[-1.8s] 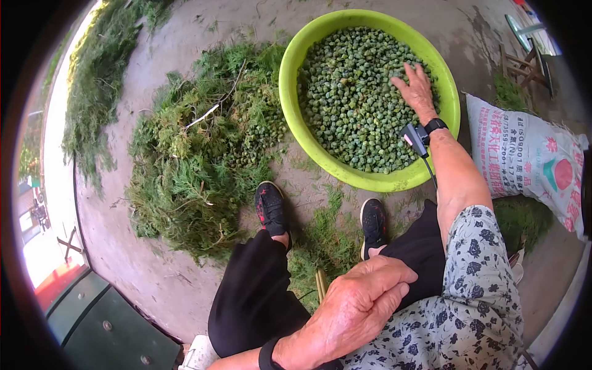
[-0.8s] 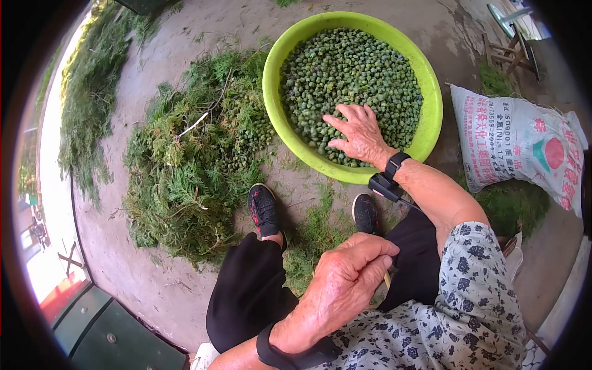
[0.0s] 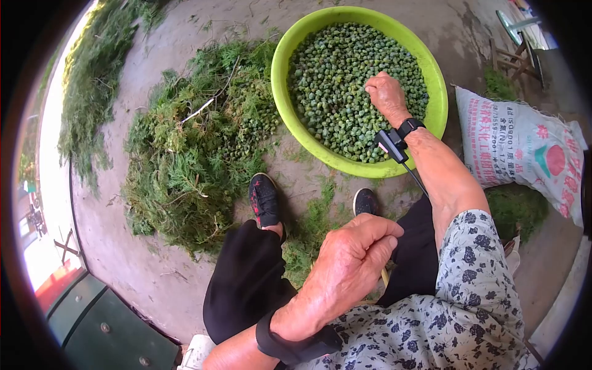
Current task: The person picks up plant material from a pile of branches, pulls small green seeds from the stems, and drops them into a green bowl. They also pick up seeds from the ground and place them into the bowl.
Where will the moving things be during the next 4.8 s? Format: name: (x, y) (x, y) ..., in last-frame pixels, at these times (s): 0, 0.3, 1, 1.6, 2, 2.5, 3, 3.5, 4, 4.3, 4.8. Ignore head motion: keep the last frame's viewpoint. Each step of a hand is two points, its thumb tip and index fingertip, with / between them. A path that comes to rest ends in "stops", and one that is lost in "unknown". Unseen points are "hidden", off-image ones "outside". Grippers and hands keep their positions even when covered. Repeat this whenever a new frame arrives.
left hand: (392, 244)/(397, 235) (395, 247)/(399, 239) (394, 250)/(398, 241) (394, 254)/(398, 243) (393, 255)/(398, 245) (394, 256)/(396, 249) (346, 207)/(344, 181) (352, 227)/(351, 203) (362, 238)/(366, 220) (372, 250)/(379, 233) (310, 310)/(314, 291)
right hand: (368, 88)/(369, 89) (382, 107)/(384, 106) (353, 98)/(359, 96) (354, 96)/(357, 96) (371, 92)/(369, 97) (373, 110)/(373, 109) (356, 187)/(349, 180) (356, 224)/(347, 216) (377, 193)/(347, 210) (383, 154)/(362, 166) (280, 128)/(280, 127)

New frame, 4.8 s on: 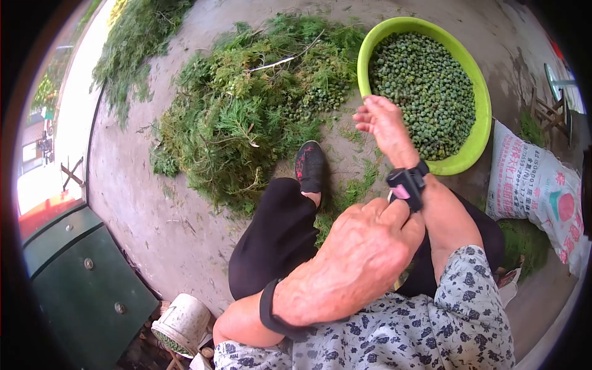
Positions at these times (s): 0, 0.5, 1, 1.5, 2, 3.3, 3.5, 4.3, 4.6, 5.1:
handful of green seeds: (314, 100) (314, 100) (291, 104) (284, 92) (280, 291) outside outside (382, 363) (382, 360) (379, 368)
left hand: (398, 249)/(408, 228) (340, 226)/(351, 179) (353, 222)/(361, 182) (287, 146)/(293, 121) (251, 161)/(291, 144) (337, 331)/(357, 322) (348, 314)/(376, 309) (368, 305)/(392, 307) (370, 304)/(399, 299) (386, 316)/(395, 312)
right hand: (366, 98)/(362, 99) (329, 98)/(343, 84) (283, 117)/(289, 106) (286, 77)/(288, 75) (286, 195)/(285, 179) outside/(345, 369) outside/(398, 364) (399, 319)/(395, 322) (407, 315)/(408, 311) (400, 323)/(400, 317)

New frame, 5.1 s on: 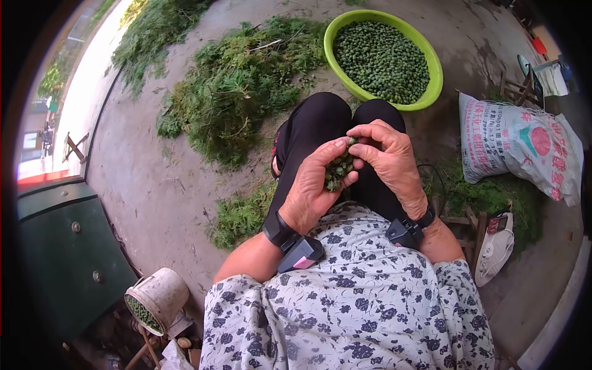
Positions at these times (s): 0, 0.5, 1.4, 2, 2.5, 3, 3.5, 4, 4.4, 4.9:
small bunch of green seeds: hidden hidden hidden hidden hidden hidden (367, 141) (369, 148) (370, 154) (374, 137)
left hand: (339, 140)/(350, 142) (339, 145)/(343, 145) (338, 139)/(348, 144) (328, 131)/(343, 144) (327, 133)/(348, 147) (323, 129)/(351, 144) (325, 131)/(352, 137) (330, 136)/(352, 136) (332, 137)/(354, 143) (322, 132)/(348, 136)
right hand: (356, 148)/(351, 135) (354, 153)/(349, 141) (352, 151)/(350, 142) (344, 153)/(345, 145) (350, 148)/(346, 143) (356, 147)/(355, 147) (372, 131)/(363, 127) (351, 151)/(345, 152) (353, 157)/(346, 154) (373, 137)/(365, 129)

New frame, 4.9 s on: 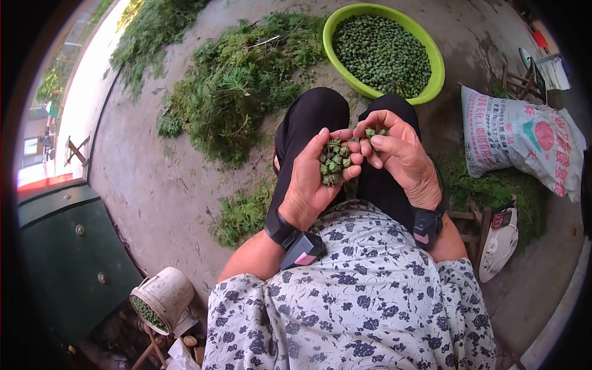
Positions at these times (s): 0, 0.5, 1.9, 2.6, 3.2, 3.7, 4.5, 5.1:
small bunch of green seeds: (375, 133) hidden (373, 140) (374, 139) (378, 143) (379, 138) (387, 133) (377, 142)
left hand: (322, 129)/(349, 133) (319, 128)/(345, 127) (321, 129)/(346, 126) (340, 138)/(348, 135) (339, 138)/(342, 133) (340, 140)/(342, 138) (320, 127)/(342, 128) (309, 129)/(337, 124)
right hand: (374, 134)/(366, 126) (358, 146)/(353, 132) (359, 135)/(358, 131) (355, 135)/(359, 135) (356, 148)/(357, 137) (365, 135)/(367, 131) (382, 121)/(376, 116) (358, 147)/(358, 138)

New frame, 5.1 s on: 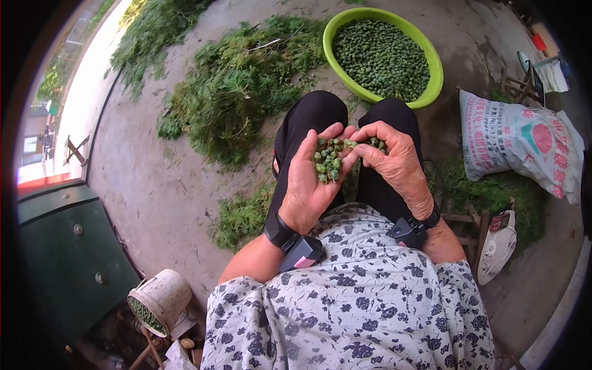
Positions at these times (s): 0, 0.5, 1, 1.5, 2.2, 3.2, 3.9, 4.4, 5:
handful of green seeds: (328, 159) (330, 160) (330, 161) (329, 127) (235, 86) (234, 119) (261, 147) stops
small bunch of green seeds: (376, 144) (373, 141) (384, 131) (412, 137) (377, 105) hidden hidden hidden hidden
small bunch of green seeds: hidden hidden hidden hidden hidden hidden hidden (294, 125) (290, 142)
left hand: (310, 131)/(337, 126) (317, 131)/(342, 128) (317, 130)/(342, 128) (321, 94)/(340, 92) (218, 66)/(231, 58) (210, 102)/(224, 88) (231, 133)/(249, 107) stops
right hand: (358, 149)/(358, 141) (363, 143)/(356, 130) (371, 131)/(366, 128) (415, 123)/(408, 118) (392, 85)/(373, 89) (446, 33)/(421, 41) (282, 143)/(272, 135) (291, 132)/(283, 121) (284, 139)/(278, 130)

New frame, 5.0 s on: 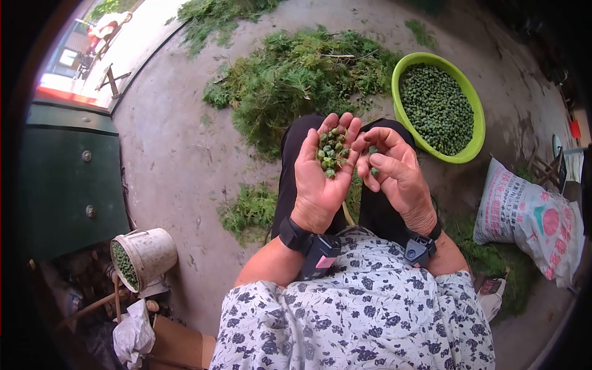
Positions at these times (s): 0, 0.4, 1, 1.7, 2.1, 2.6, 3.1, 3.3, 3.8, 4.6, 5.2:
handful of green seeds: (332, 151) (329, 154) (334, 158) (331, 153) (336, 158) (336, 159) (339, 160) (340, 162) (340, 157) (343, 163) (358, 181)
small bunch of green seeds: (373, 159) (366, 156) (358, 153) (378, 143) hidden hidden hidden hidden (385, 148) (426, 144) (443, 143)
left hand: (312, 128)/(336, 116) (308, 133)/(331, 119) (318, 134)/(339, 123) (309, 132)/(335, 120) (317, 133)/(341, 123) (318, 130)/(344, 121) (319, 131)/(347, 124) (320, 131)/(348, 121) (317, 132)/(347, 123) (323, 132)/(352, 125) (351, 150)/(370, 155)
right hand: (370, 155)/(364, 145) (346, 158)/(349, 148) (347, 158)/(347, 145) (380, 132)/(376, 121) (355, 141)/(352, 131) (353, 151)/(351, 140) (360, 141)/(357, 134) (353, 144)/(352, 134) (367, 142)/(367, 131) (354, 147)/(349, 138) (449, 130)/(447, 130)

